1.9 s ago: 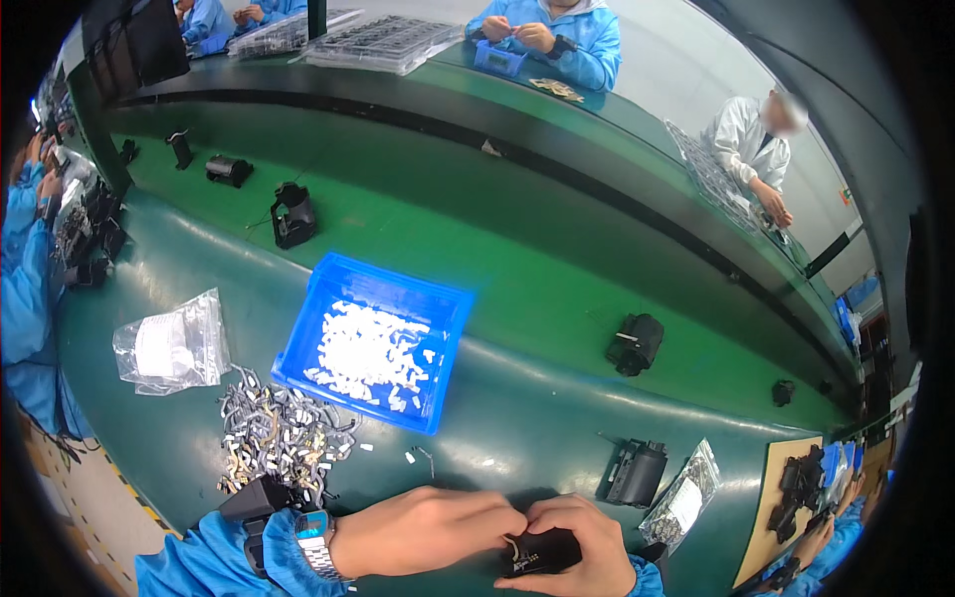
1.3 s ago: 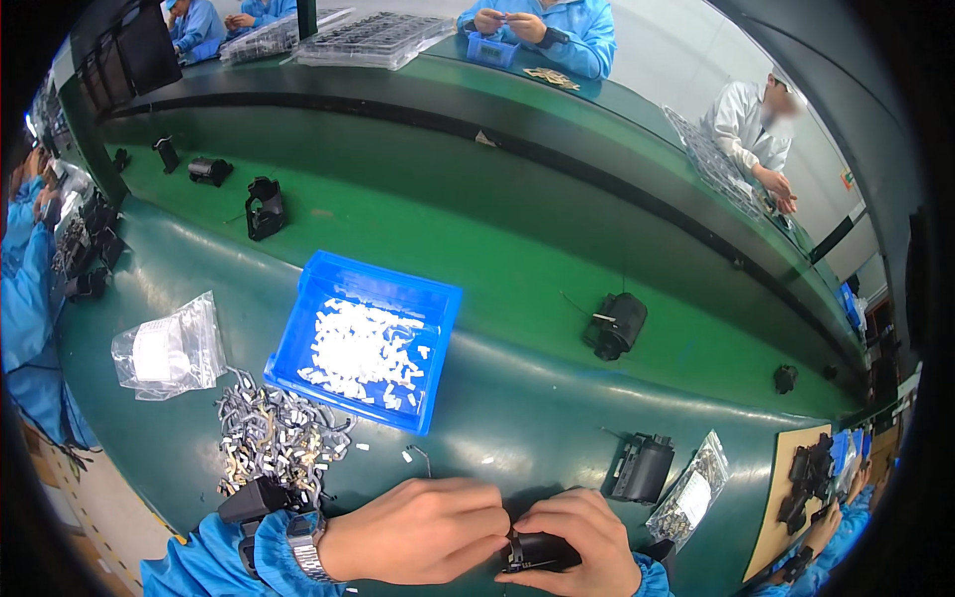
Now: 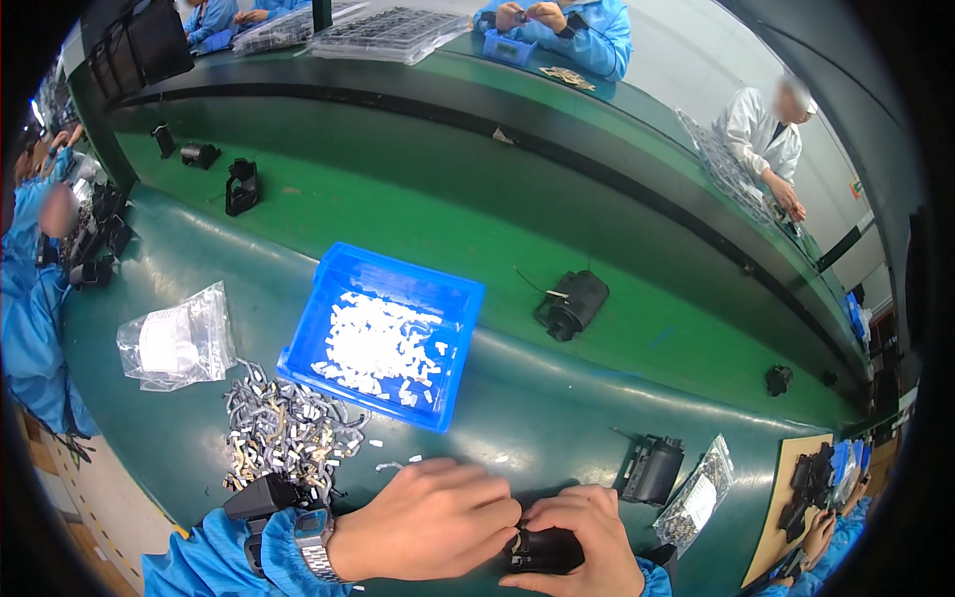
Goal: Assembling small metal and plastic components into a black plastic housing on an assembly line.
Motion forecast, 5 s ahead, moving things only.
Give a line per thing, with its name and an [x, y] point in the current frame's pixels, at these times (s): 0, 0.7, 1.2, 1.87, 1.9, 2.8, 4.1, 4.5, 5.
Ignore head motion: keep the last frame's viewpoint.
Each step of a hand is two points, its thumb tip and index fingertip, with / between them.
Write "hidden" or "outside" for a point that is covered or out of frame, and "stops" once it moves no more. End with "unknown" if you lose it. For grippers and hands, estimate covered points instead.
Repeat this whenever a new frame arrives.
black plastic housing: [543, 551] [533, 551] [551, 563] [551, 547] [550, 545] [543, 543] [521, 512] [517, 504] [516, 524]
left hand: [508, 535]/[496, 522] [500, 562]/[490, 555] [494, 566]/[499, 559] [493, 561]/[504, 554] [493, 561]/[503, 554] [502, 572]/[493, 565] [508, 571]/[506, 557] [511, 572]/[516, 555] [518, 558]/[527, 538]
right hand: [510, 579]/[532, 524] [526, 581]/[542, 549] outside/[535, 550] [521, 579]/[533, 549] [520, 577]/[533, 548] [515, 582]/[538, 561] [529, 580]/[543, 562] [527, 579]/[537, 563] [531, 572]/[545, 561]

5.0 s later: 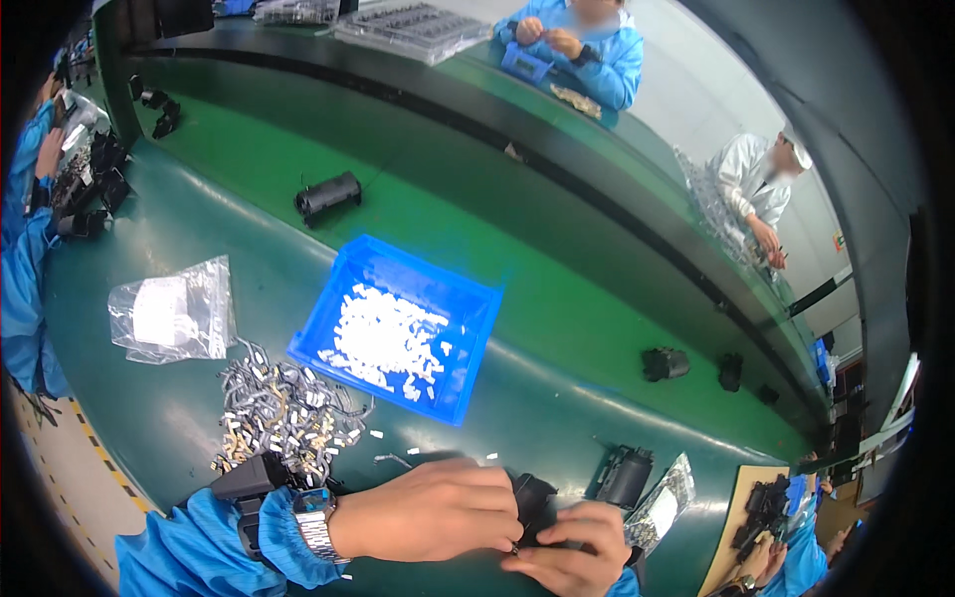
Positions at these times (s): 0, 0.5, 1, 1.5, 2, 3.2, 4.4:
black plastic housing: [533, 507] [515, 578] [574, 299] [553, 286] stops
black plastic housing: [664, 363] [664, 363] [664, 363] [635, 374] [533, 549] [546, 557] [548, 549]
small bent metal lever: [394, 458] hidden hidden hidden hidden hidden [579, 543]
left hand: [501, 550]/[510, 531] [508, 532]/[516, 522] [505, 533]/[509, 519] [493, 538]/[498, 527] [491, 497]/[490, 491] [408, 462]/[424, 447] [504, 538]/[529, 540]
right hand: [511, 563]/[526, 552] [517, 536]/[503, 491] [528, 327]/[575, 282] [587, 394]/[619, 344] [465, 579]/[527, 533] [487, 580]/[536, 504] [540, 545]/[551, 536]

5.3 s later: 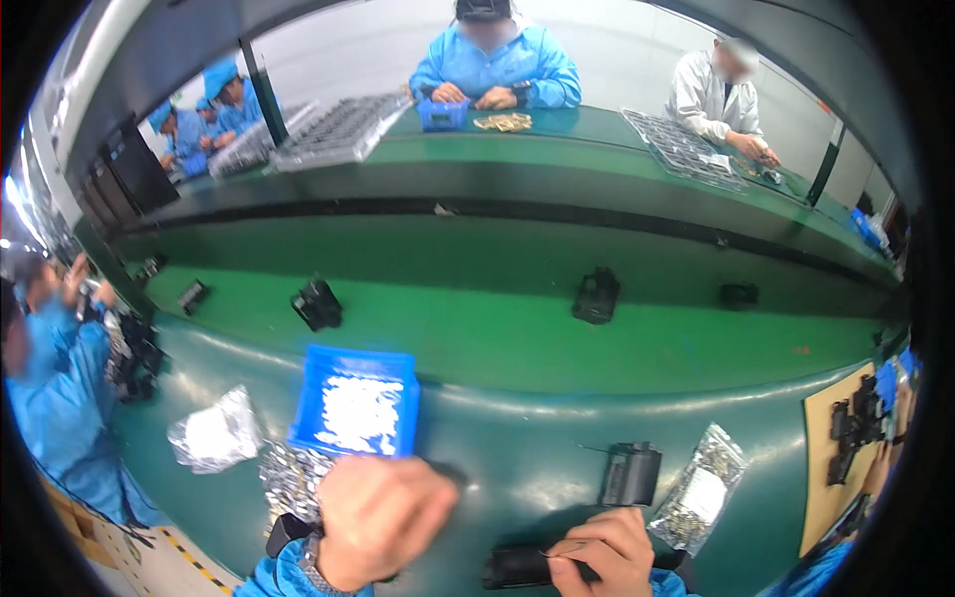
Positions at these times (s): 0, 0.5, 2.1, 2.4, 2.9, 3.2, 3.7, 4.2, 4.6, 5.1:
black plastic housing: [519, 566] [526, 572] [520, 573] [517, 573] [518, 567] [507, 566] [509, 575] [512, 577] [514, 570] [513, 543]
small bent metal lever: [566, 551] hidden outside [514, 596] [508, 593] [510, 584] [513, 579] hidden hidden hidden
left hand: [429, 489]/[441, 487] [508, 574]/[510, 550] [500, 584]/[524, 551] [506, 591]/[515, 552] [510, 589]/[509, 557] [491, 588]/[490, 561] [485, 584]/[475, 577] [474, 583]/[480, 576] [474, 565]/[493, 554] [507, 584]/[507, 574]
right hand: [552, 557]/[561, 554] [531, 573]/[535, 560] outside outside outside outside/[519, 592] outside/[514, 560] outside/[515, 560] outside/[517, 557] [538, 596]/[535, 576]

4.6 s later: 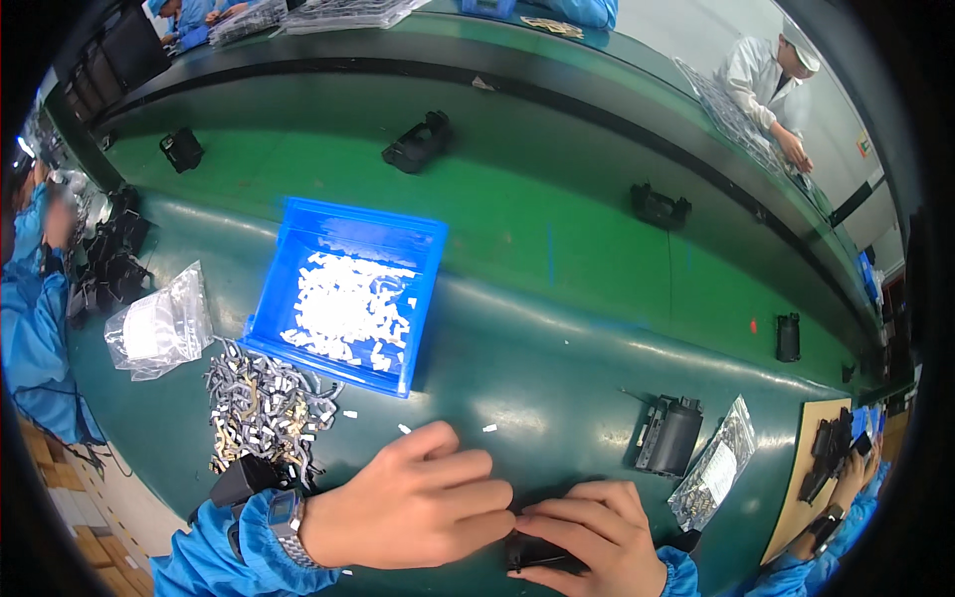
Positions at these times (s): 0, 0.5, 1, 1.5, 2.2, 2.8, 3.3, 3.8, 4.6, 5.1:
black plastic housing: [543, 551] [525, 521] [504, 519] [500, 512] [527, 578] [652, 228] stops
black plastic housing: [788, 337] [788, 337] [788, 337] [788, 337] [788, 337] [758, 333] [734, 330] [529, 552] [543, 547] [539, 557]
left hand: [471, 526]/[497, 516] [511, 555]/[513, 543] [508, 560]/[496, 550] [526, 557]/[508, 543] [536, 546]/[557, 512] [532, 544]/[527, 512] [500, 526]/[494, 508] [282, 500]/[334, 461] [360, 474]/[353, 461] [525, 546]/[553, 536]
right hand: [521, 577]/[531, 524] [545, 572]/[550, 551] [550, 569]/[553, 558] [543, 561]/[548, 561] [540, 543]/[539, 465] [684, 300]/[715, 222] [698, 349]/[726, 292] [532, 570]/[492, 515] outside/[530, 522] [566, 542]/[571, 540]

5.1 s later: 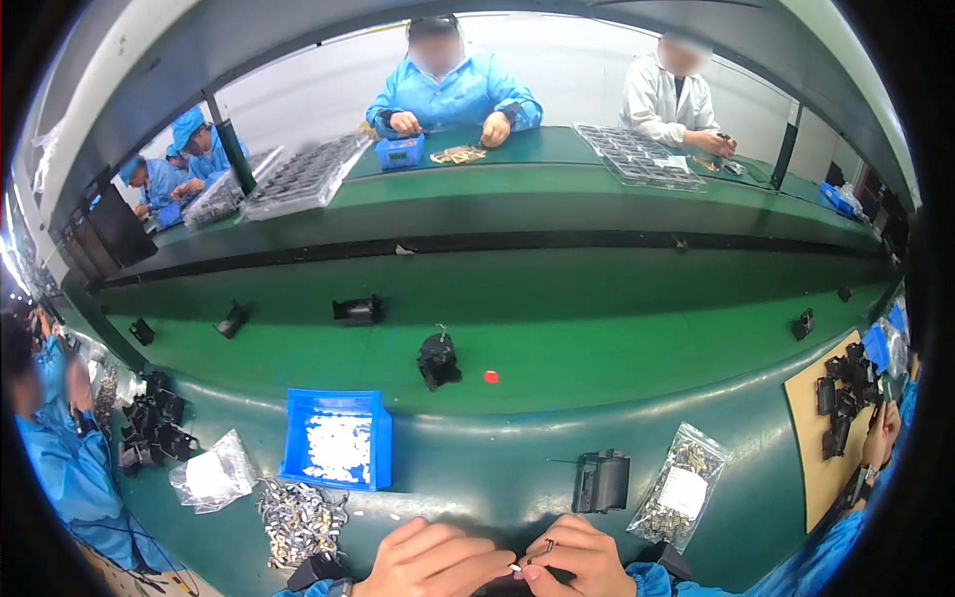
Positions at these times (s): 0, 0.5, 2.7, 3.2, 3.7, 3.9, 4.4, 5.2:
black plastic housing: [504, 587] [504, 587] [521, 586] [511, 585] [512, 586] [512, 585] [518, 583] [518, 572]
small bent metal lever: [537, 554] hidden outside outside outside outside outside [498, 583]
left hand: [496, 579]/[508, 566] [501, 569]/[502, 557] outside/[517, 562] outside/[522, 560] outside/[520, 560] outside/[522, 559] outside/[517, 559] [489, 590]/[474, 582]
right hand: [524, 571]/[531, 569] [519, 569]/[520, 560] outside outside outside outside outside [515, 591]/[513, 586]

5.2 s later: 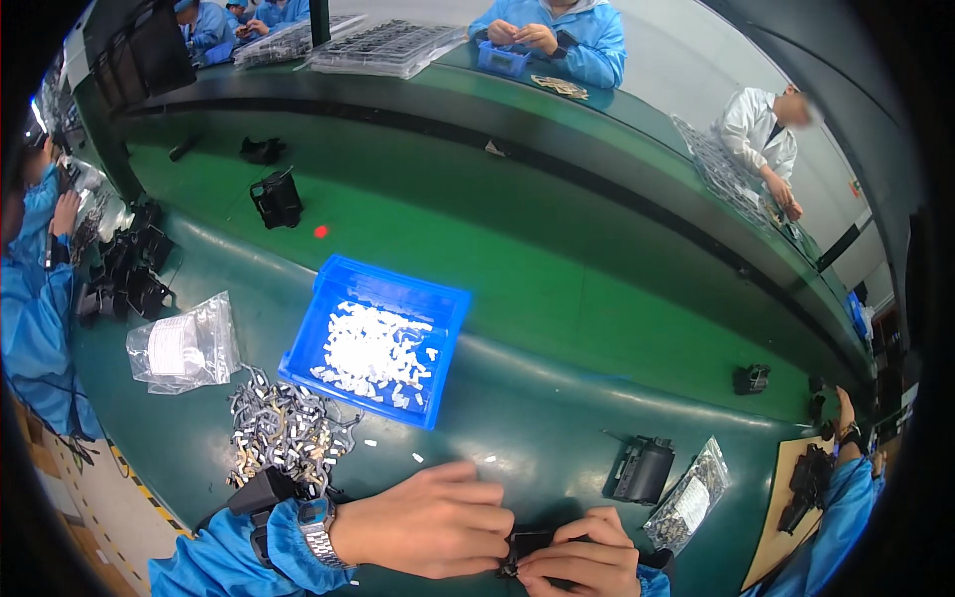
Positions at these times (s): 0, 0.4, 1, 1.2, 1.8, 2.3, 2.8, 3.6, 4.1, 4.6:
black plastic housing: [537, 552] [538, 558] [538, 562] [541, 564] [538, 569] [544, 554] [558, 549] [545, 535] [545, 520] [555, 540]
left hand: [495, 566]/[483, 554] [485, 560]/[465, 553] [475, 557]/[460, 553] [482, 554]/[479, 549] [478, 554]/[482, 547] [496, 550]/[507, 541] [500, 564]/[513, 555] [496, 573]/[496, 566] [499, 566]/[510, 552] [512, 553]/[520, 544]
right hand: [526, 573]/[532, 569] [514, 585]/[529, 557] [507, 576]/[534, 532] [507, 580]/[533, 538] [505, 583]/[531, 542] [526, 582]/[526, 537] [526, 589]/[535, 567] [523, 583]/[540, 573] [523, 574]/[533, 575] [538, 551]/[533, 508]

